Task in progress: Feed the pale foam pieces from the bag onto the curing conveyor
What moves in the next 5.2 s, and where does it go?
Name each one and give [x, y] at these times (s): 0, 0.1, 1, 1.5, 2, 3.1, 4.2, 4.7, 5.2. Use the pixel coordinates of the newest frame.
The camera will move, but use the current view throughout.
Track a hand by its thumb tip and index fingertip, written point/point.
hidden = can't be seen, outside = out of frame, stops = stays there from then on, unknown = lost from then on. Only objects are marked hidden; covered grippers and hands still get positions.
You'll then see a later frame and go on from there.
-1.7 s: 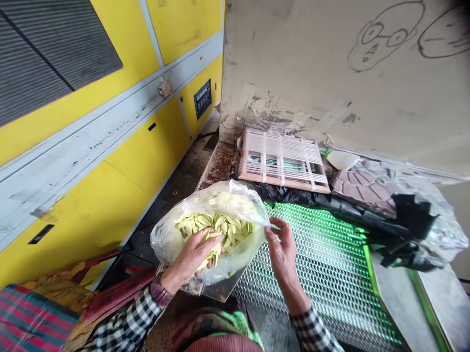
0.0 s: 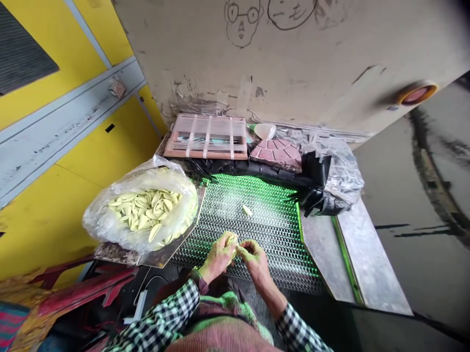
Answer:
handful of pale foam pieces: [231, 242] [231, 241] [224, 245] [228, 245] [222, 245] [227, 245] [219, 244] [220, 234] [208, 229]
pale foam piece: hidden hidden [242, 236] [246, 215] [246, 215] hidden hidden hidden hidden
pale foam piece: hidden hidden hidden hidden [243, 236] [245, 198] hidden hidden hidden
pale foam piece: hidden hidden hidden hidden hidden [242, 230] [243, 185] hidden hidden
pale foam piece: hidden hidden hidden hidden hidden hidden [242, 232] [241, 221] [241, 221]
left hand: [239, 239]/[238, 241] [237, 238]/[236, 239] [229, 242]/[228, 240] [238, 237]/[236, 238] [230, 237]/[230, 238] [231, 249]/[232, 245] [227, 233]/[225, 240] [220, 226]/[218, 222] [212, 225]/[210, 220]
right hand: [237, 245]/[239, 249] [238, 242]/[240, 247] [251, 242]/[247, 241] [236, 240]/[238, 242] [245, 238]/[245, 242] [243, 235]/[242, 233] [245, 236]/[243, 239] [222, 243]/[224, 247] [240, 243]/[244, 249]

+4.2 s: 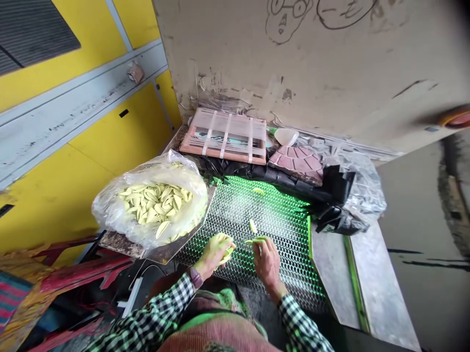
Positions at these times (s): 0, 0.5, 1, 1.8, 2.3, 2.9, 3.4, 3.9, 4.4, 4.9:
handful of pale foam pieces: [226, 249] [228, 239] [216, 232] [225, 241] [222, 201] [227, 227] [223, 228] [221, 227] [234, 234] [234, 238]
pale foam piece: [252, 241] [251, 228] [251, 228] hidden hidden hidden hidden hidden hidden hidden
pale foam piece: hidden hidden [247, 250] [257, 240] hidden hidden hidden hidden hidden hidden
left hand: [236, 239]/[232, 245] [229, 231]/[226, 226] [220, 229]/[218, 223] [230, 235]/[233, 235] [225, 205]/[229, 201] [231, 227]/[229, 232] [229, 227]/[227, 233] [228, 227]/[226, 233] [239, 232]/[239, 237] [234, 229]/[238, 226]
right hand: [253, 244]/[250, 246] [230, 250]/[231, 253] [248, 251]/[250, 257] [247, 199]/[249, 193] [242, 200]/[238, 202] [254, 223]/[250, 220] [246, 214]/[244, 216] [247, 186]/[247, 186] [246, 228]/[244, 231] [245, 244]/[243, 239]

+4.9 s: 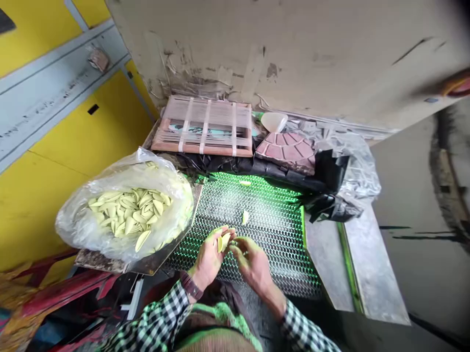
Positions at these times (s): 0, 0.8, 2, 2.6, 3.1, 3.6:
handful of pale foam pieces: [223, 241] [233, 243] [238, 250] hidden hidden hidden
pale foam piece: hidden hidden hidden [248, 236] [245, 219] [245, 219]
left hand: [223, 232]/[227, 227] [239, 238]/[234, 245] [242, 249]/[243, 245] [193, 236]/[197, 225] [132, 243]/[137, 238] [213, 250]/[217, 240]
right hand: [236, 246]/[234, 240] [239, 247]/[241, 246] [240, 249]/[243, 251] [260, 246]/[257, 244] [214, 258]/[214, 256] [212, 260]/[214, 258]

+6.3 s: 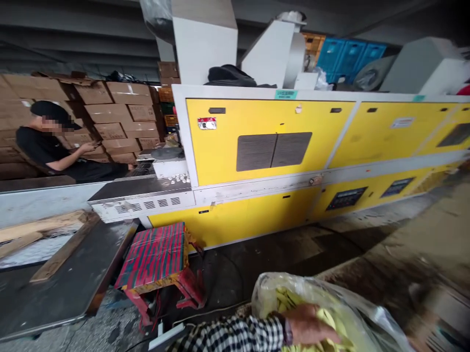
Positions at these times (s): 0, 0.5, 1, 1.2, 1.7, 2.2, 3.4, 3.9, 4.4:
handful of pale foam pieces: hidden hidden hidden [325, 312] [339, 330] outside hidden outside outside

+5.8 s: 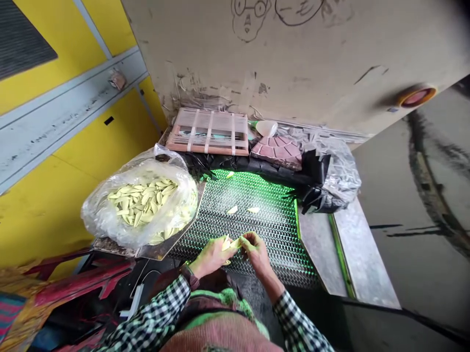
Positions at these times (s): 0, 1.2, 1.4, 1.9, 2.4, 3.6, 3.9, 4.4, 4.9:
handful of pale foam pieces: [228, 244] [220, 248] [218, 249] [221, 247] [223, 249] [224, 243] [218, 244] [220, 239] [216, 238]
pale foam piece: hidden hidden [236, 238] [240, 214] [240, 214] hidden hidden hidden hidden
pale foam piece: hidden hidden hidden [231, 241] [240, 222] [240, 222] hidden hidden hidden
pale foam piece: hidden hidden hidden hidden hidden [240, 232] [241, 218] stops
pale foam piece: hidden hidden hidden hidden hidden hidden [233, 237] [241, 219] [241, 219]
pale foam piece: hidden hidden hidden hidden hidden hidden hidden [234, 237] [239, 221]
right hand: [239, 236]/[242, 241] [230, 236]/[231, 242] [240, 234]/[241, 239] [236, 236]/[239, 243] [229, 248]/[230, 249] [238, 242]/[239, 235] [238, 239]/[240, 247] [232, 237]/[236, 245] [218, 242]/[222, 243]

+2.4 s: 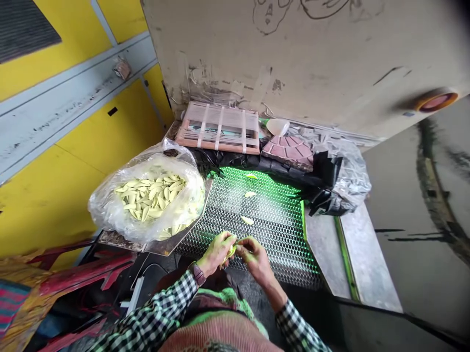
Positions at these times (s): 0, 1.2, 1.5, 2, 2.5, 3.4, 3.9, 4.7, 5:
handful of pale foam pieces: [231, 246] [231, 240] [225, 241] [228, 236] [223, 235] [222, 236] [224, 236] [229, 240] [229, 243]
pale foam piece: hidden [247, 231] [248, 216] [248, 216] [248, 216] hidden hidden hidden hidden
pale foam piece: hidden hidden [241, 236] [249, 217] [249, 217] hidden hidden hidden hidden
pale foam piece: hidden hidden hidden [242, 235] [247, 219] [247, 219] hidden hidden hidden
pale foam piece: hidden hidden hidden hidden hidden [233, 229] [245, 179] stops
pale foam piece: hidden hidden hidden hidden hidden hidden hidden [247, 233] [249, 223]
left hand: [237, 235]/[235, 242] [237, 233]/[233, 239] [231, 231]/[230, 237] [234, 226]/[231, 232] [223, 225]/[222, 219] [223, 227]/[222, 222] [226, 226]/[224, 221] [236, 237]/[232, 235] [234, 239]/[231, 235]
right hand: [237, 246]/[237, 247] [246, 240]/[246, 233] [245, 238]/[246, 245] [240, 235]/[243, 243] [227, 240]/[229, 241] [241, 231]/[241, 237] [231, 240]/[230, 242] [253, 229]/[253, 236] [253, 228]/[253, 223]

